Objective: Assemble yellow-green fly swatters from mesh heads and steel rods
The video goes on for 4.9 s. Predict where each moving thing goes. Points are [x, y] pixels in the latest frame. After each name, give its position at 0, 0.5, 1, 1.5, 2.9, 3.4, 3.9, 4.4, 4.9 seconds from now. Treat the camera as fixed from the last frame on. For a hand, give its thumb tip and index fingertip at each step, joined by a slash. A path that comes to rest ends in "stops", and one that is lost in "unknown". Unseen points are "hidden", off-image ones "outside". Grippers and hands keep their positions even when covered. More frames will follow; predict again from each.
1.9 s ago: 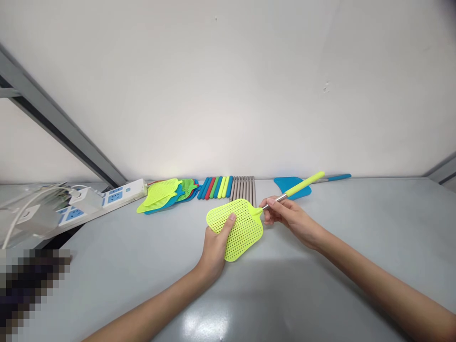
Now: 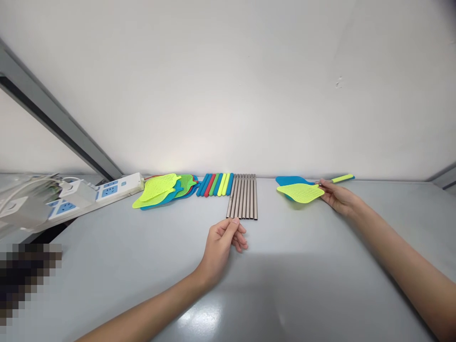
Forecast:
steel rod: [255, 197] [255, 197] [255, 197] [255, 197] [259, 197] [273, 197] [270, 195] [267, 197] [266, 193]
yellow-green mesh head: [159, 186] [159, 186] [159, 186] [159, 186] [159, 186] [159, 186] [159, 183] [168, 182] [147, 160]
left hand: [238, 220]/[244, 233] [238, 220]/[245, 234] [240, 221]/[247, 235] [234, 214]/[239, 223] [235, 224]/[241, 205] [186, 185]/[176, 172] [181, 186]/[181, 178] [181, 183]/[183, 177] [145, 155]/[148, 153]
right hand: [321, 183]/[320, 182] [323, 185]/[321, 183] [326, 185]/[323, 184] [306, 180]/[303, 184] [273, 208]/[261, 208] [280, 201]/[275, 196] [276, 210]/[273, 195] [279, 213]/[269, 201] [279, 203]/[272, 202]

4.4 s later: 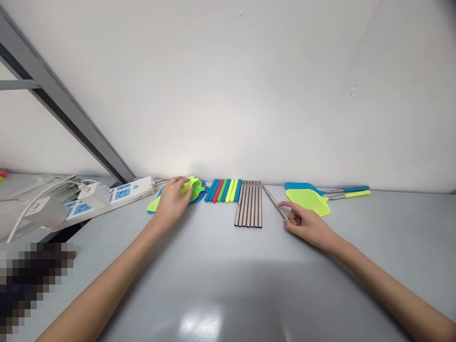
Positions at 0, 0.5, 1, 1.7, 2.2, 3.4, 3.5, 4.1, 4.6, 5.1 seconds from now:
steel rod: [276, 205] [276, 201] [281, 196] [277, 186] [271, 210] [280, 210] stops
yellow-green mesh head: [180, 187] [162, 166] [229, 240] [233, 251] [237, 249] [236, 248] [237, 248] [235, 249] stops
yellow-green mesh head: [154, 205] [163, 212] stops
left hand: [192, 188]/[193, 182] [160, 161]/[163, 159] [228, 200]/[230, 205] [237, 218]/[241, 226] [238, 219]/[245, 221] [238, 218]/[247, 222] [238, 218]/[247, 222] [239, 218]/[248, 224] [239, 219]/[246, 226] [240, 221]/[244, 228]
right hand: [289, 223]/[279, 209] [289, 211]/[282, 210] [298, 204]/[291, 201] [296, 204]/[289, 201] [299, 200]/[292, 201] [306, 195]/[301, 194] stops

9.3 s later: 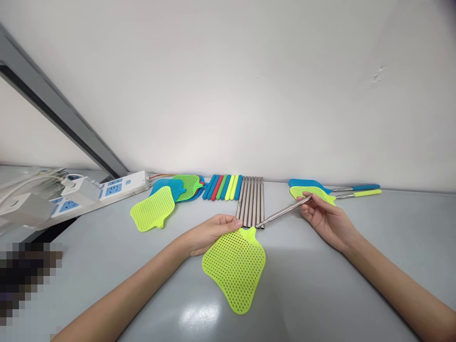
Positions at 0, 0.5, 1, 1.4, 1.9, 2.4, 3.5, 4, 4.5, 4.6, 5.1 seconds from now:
steel rod: [285, 211] [285, 211] [286, 212] [285, 217] [286, 221] [286, 223] [287, 227] [289, 228] [287, 226] [288, 228] [287, 230]
yellow-green mesh head: [234, 267] [234, 267] [234, 269] [232, 278] [232, 282] [231, 283] [232, 285] [232, 287] [229, 286] stops
left hand: [241, 224]/[244, 234] [242, 224]/[245, 234] [242, 224]/[246, 236] [247, 231]/[238, 243] [251, 236]/[238, 246] [251, 239]/[236, 246] [253, 243]/[240, 251] [253, 243]/[239, 252] [250, 243]/[235, 250] stops
right hand: [315, 196]/[308, 194] [314, 196]/[307, 195] [314, 196]/[307, 194] [313, 196]/[306, 195] [313, 198]/[307, 200] [311, 199]/[305, 202] [308, 203]/[314, 212] [312, 202]/[312, 216] [310, 207]/[314, 220] [310, 207]/[315, 222] [309, 206]/[322, 227]

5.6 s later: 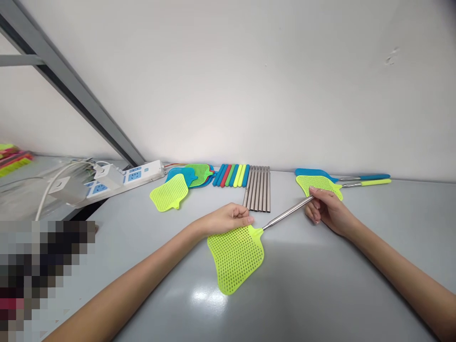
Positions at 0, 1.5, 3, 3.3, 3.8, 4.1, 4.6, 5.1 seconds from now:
steel rod: [290, 212] [279, 237] [277, 239] [283, 236] [286, 235] [288, 234] [285, 237] [284, 236]
yellow-green mesh head: [236, 256] [220, 256] stops
left hand: [256, 220]/[242, 226] [256, 223]/[237, 237] stops
right hand: [312, 189]/[322, 208] [300, 237]/[311, 250] [293, 236]/[302, 249] [297, 241]/[302, 247] [316, 236]/[328, 243] [320, 233]/[330, 242] [314, 233]/[324, 246] [310, 230]/[325, 243]

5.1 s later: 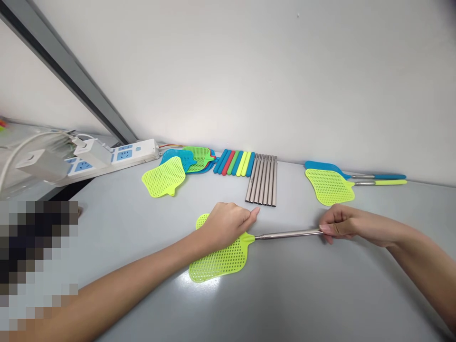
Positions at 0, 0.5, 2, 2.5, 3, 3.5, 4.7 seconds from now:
steel rod: [290, 234] [290, 234] [290, 235] [289, 233] [288, 231] [287, 230] [283, 224]
yellow-green mesh head: [219, 253] [218, 253] [217, 252] [216, 251] [215, 251] [215, 251] [214, 239]
left hand: [258, 213]/[239, 233] [258, 213]/[238, 232] [258, 213]/[237, 230] [258, 212]/[237, 229] [258, 212]/[239, 231] [258, 212]/[239, 231] [247, 191]/[247, 173]
right hand: [321, 230]/[335, 245] [323, 231]/[340, 247] [319, 230]/[337, 247] [319, 225]/[331, 243] [317, 222]/[329, 242] [317, 221]/[328, 241] [316, 219]/[324, 236]

